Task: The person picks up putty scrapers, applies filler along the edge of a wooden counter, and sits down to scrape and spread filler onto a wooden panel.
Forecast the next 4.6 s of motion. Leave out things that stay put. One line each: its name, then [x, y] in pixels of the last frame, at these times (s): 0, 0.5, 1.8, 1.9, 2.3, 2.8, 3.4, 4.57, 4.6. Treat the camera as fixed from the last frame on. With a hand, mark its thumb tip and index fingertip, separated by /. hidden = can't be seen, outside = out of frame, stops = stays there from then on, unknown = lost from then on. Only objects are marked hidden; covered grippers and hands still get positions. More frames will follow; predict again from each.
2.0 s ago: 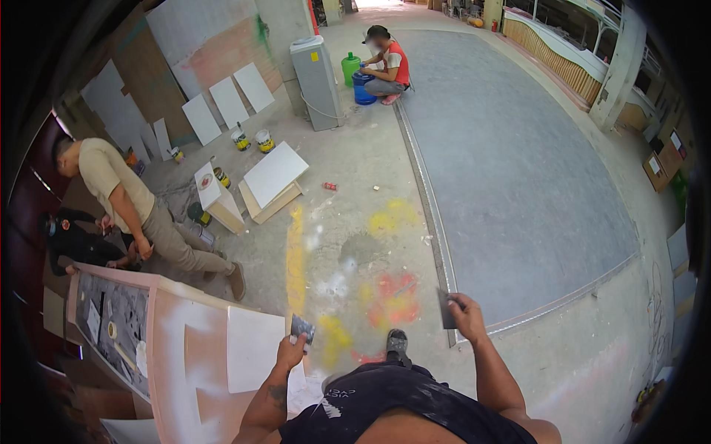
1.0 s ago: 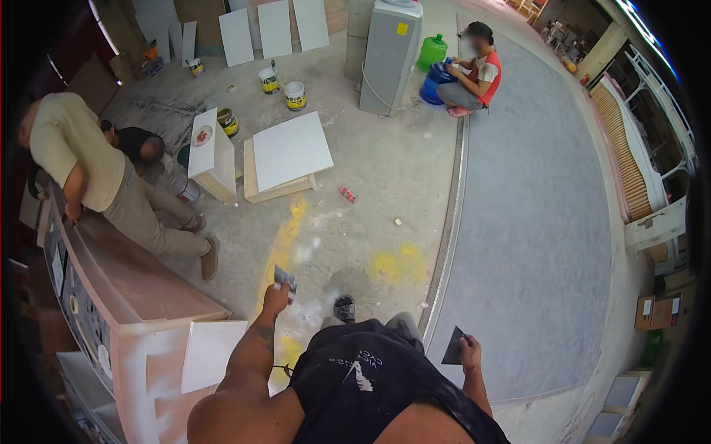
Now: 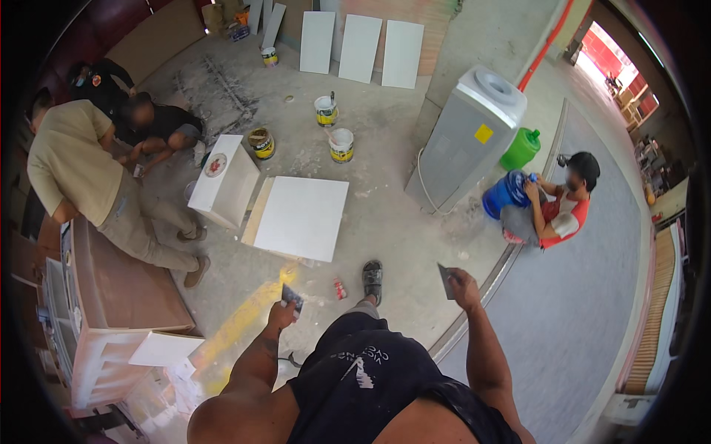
dark putty scraper with pinkish folded pad: [292, 299] [324, 213] [298, 133] [303, 134] [323, 126] [320, 90] [281, 69] [250, 69] [249, 72]
plain dark metal putty scraper: [448, 281] [454, 223] [415, 99] [415, 94] [400, 70] [362, 50] [359, 35] [267, 35] [265, 35]
left hand: [293, 302]/[292, 311] [325, 211]/[325, 226] [302, 132]/[304, 142] [305, 135]/[308, 145] [333, 123]/[329, 131] [323, 86]/[328, 94] [287, 67]/[287, 72] [250, 67]/[255, 69] [250, 70]/[255, 72]
right hand: [451, 279]/[451, 273] [456, 219]/[454, 215] [409, 96]/[408, 98] [407, 92]/[407, 94] [396, 66]/[394, 69] [359, 47]/[357, 50] [357, 34]/[358, 36] [263, 34]/[263, 37] [262, 34]/[261, 36]

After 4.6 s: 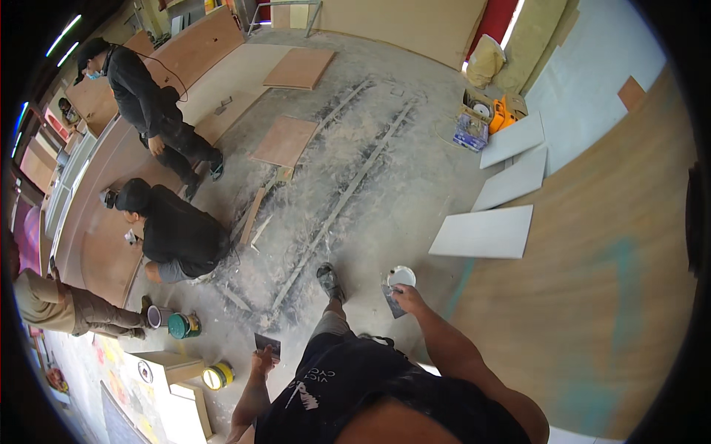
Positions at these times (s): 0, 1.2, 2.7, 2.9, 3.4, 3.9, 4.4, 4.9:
dark putty scraper with pinkish folded pad: [268, 345] [289, 224] [390, 327] [351, 377] [343, 398] [237, 438] [201, 422] outside
plain dark metal putty scraper: [394, 300] [421, 165] [249, 254] [214, 300] [214, 293] [214, 296] [171, 368] outside
left hand: [271, 344]/[274, 353] [302, 225]/[297, 226] [382, 332]/[392, 328] [348, 374]/[356, 367] [334, 398]/[345, 394] [240, 436]/[236, 440] [195, 425]/[195, 420] outside
right hand: [393, 294]/[394, 288] [416, 162]/[415, 164] [243, 263]/[242, 264] [209, 306]/[207, 307] [207, 300]/[206, 297] [203, 305]/[202, 299] [168, 367]/[168, 365] [181, 443]/outside

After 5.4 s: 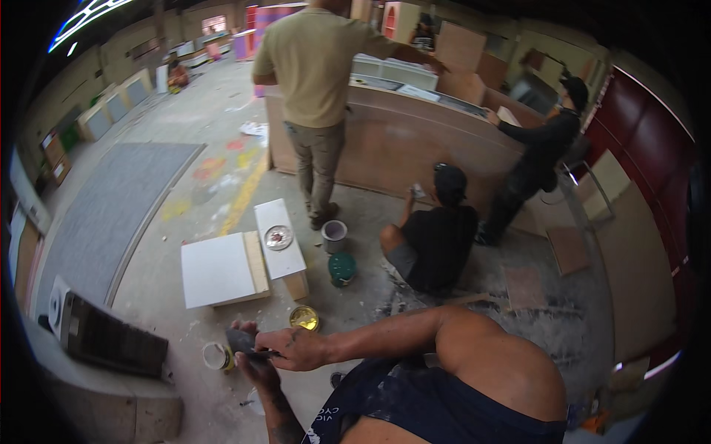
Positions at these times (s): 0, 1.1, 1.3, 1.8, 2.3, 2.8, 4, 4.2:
dark putty scraper with pinkish folded pad: [241, 341] [307, 338] [337, 346] [374, 342] [359, 322] [305, 341] [284, 402] [281, 410]
plain dark metal putty scraper: [263, 354] [350, 347] [387, 359] [391, 345] hidden hidden hidden [349, 267]
left hand: [234, 356]/[233, 326] [305, 360]/[294, 318] [352, 370]/[321, 327] [391, 353]/[358, 327] [372, 331]/[356, 308] [308, 351]/[308, 327] [308, 438]/outside [275, 393]/[284, 416]
right hand: [275, 357]/[262, 346] [351, 356]/[333, 349] [377, 365]/[358, 360] [396, 351]/[380, 337] [394, 337]/[376, 325] [338, 355]/[315, 346] [342, 282]/[337, 279] [346, 270]/[342, 270]

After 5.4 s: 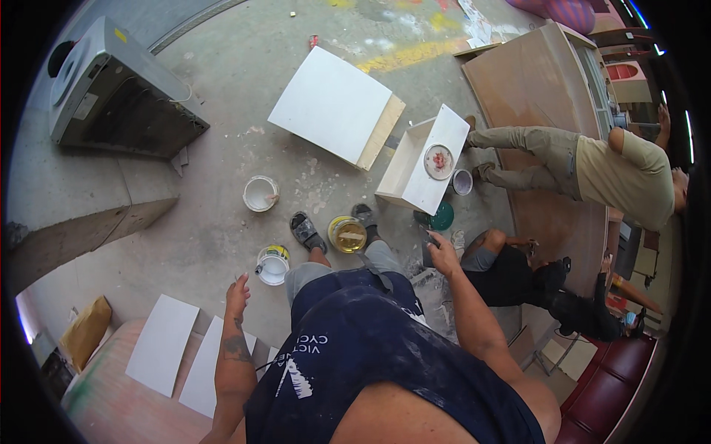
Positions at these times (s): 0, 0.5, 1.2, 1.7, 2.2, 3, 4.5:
dark putty scraper with pinkish folded pad: hidden hidden [247, 261] [218, 221] [197, 187] [263, 140] [337, 87]
plain dark metal putty scraper: [429, 251] [431, 249] [422, 193] [423, 192] [386, 165] [398, 185] [362, 114]
left hand: [244, 275]/[243, 281] [246, 263]/[237, 269] [265, 247]/[246, 257] [254, 265]/[254, 281] [207, 177]/[209, 191] [280, 138]/[265, 141] [348, 98]/[341, 84]
right hand: [430, 245]/[428, 232] [430, 243]/[429, 232] [423, 189]/[421, 182] [424, 187]/[422, 181] [391, 163]/[389, 157] [401, 178]/[398, 176] [366, 118]/[366, 111]

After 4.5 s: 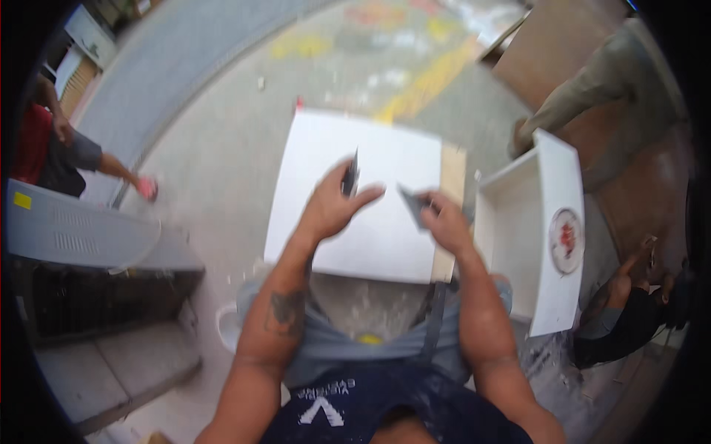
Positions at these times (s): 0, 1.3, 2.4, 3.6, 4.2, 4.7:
dark putty scraper with pinkish folded pad: [351, 175] [382, 207] [340, 179] [394, 218] [409, 224] [423, 209]
plain dark metal putty scraper: [414, 205] [404, 211] [419, 208] [449, 203] [434, 219] [465, 203]
left hand: [381, 194]/[357, 165] [375, 206]/[381, 208] [317, 176]/[334, 160] [383, 207]/[402, 214] [400, 214]/[410, 218] [419, 195]/[425, 209]
right hand: [425, 212]/[419, 197] [410, 207]/[403, 198] [429, 216]/[422, 190] [434, 222]/[440, 199] [425, 231]/[416, 216] [458, 211]/[453, 197]

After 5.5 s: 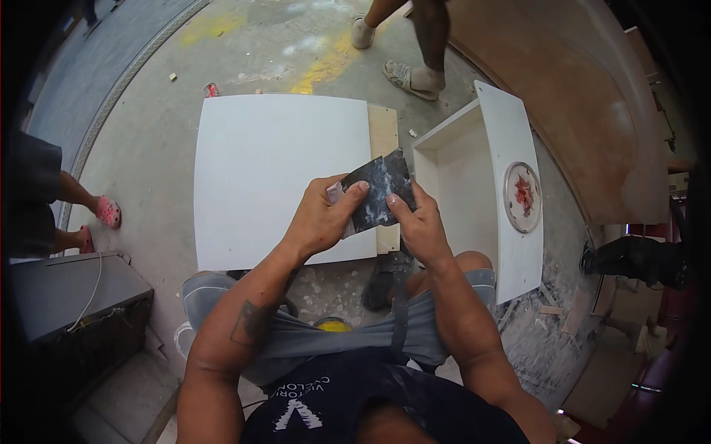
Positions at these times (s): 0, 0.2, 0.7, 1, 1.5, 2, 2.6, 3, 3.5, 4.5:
dark putty scraper with pinkish folded pad: [368, 198] [364, 202] [368, 187] [331, 163] [242, 135] [187, 145] [138, 174] [136, 189] [129, 188] [115, 193]
plain dark metal putty scraper: [397, 183] [393, 186] [407, 171] [425, 166] [348, 120] [345, 161] [347, 126] [308, 279] [238, 208] [277, 176]
left hand: [366, 185]/[369, 196] [365, 189]/[367, 197] [364, 173]/[370, 185] [336, 153]/[334, 159] [237, 124]/[253, 135] [178, 135]/[205, 142] [123, 167]/[146, 166] [118, 181]/[130, 165] [104, 173]/[121, 157] [86, 179]/[101, 159]
right hand: [392, 196]/[384, 179] [388, 200]/[379, 185] [400, 185]/[395, 166] [431, 180]/[431, 155] [368, 126]/[355, 117] [366, 164]/[345, 155] [342, 135]/[340, 125] [321, 267]/[304, 267] [245, 203]/[238, 199] [267, 175]/[272, 170]

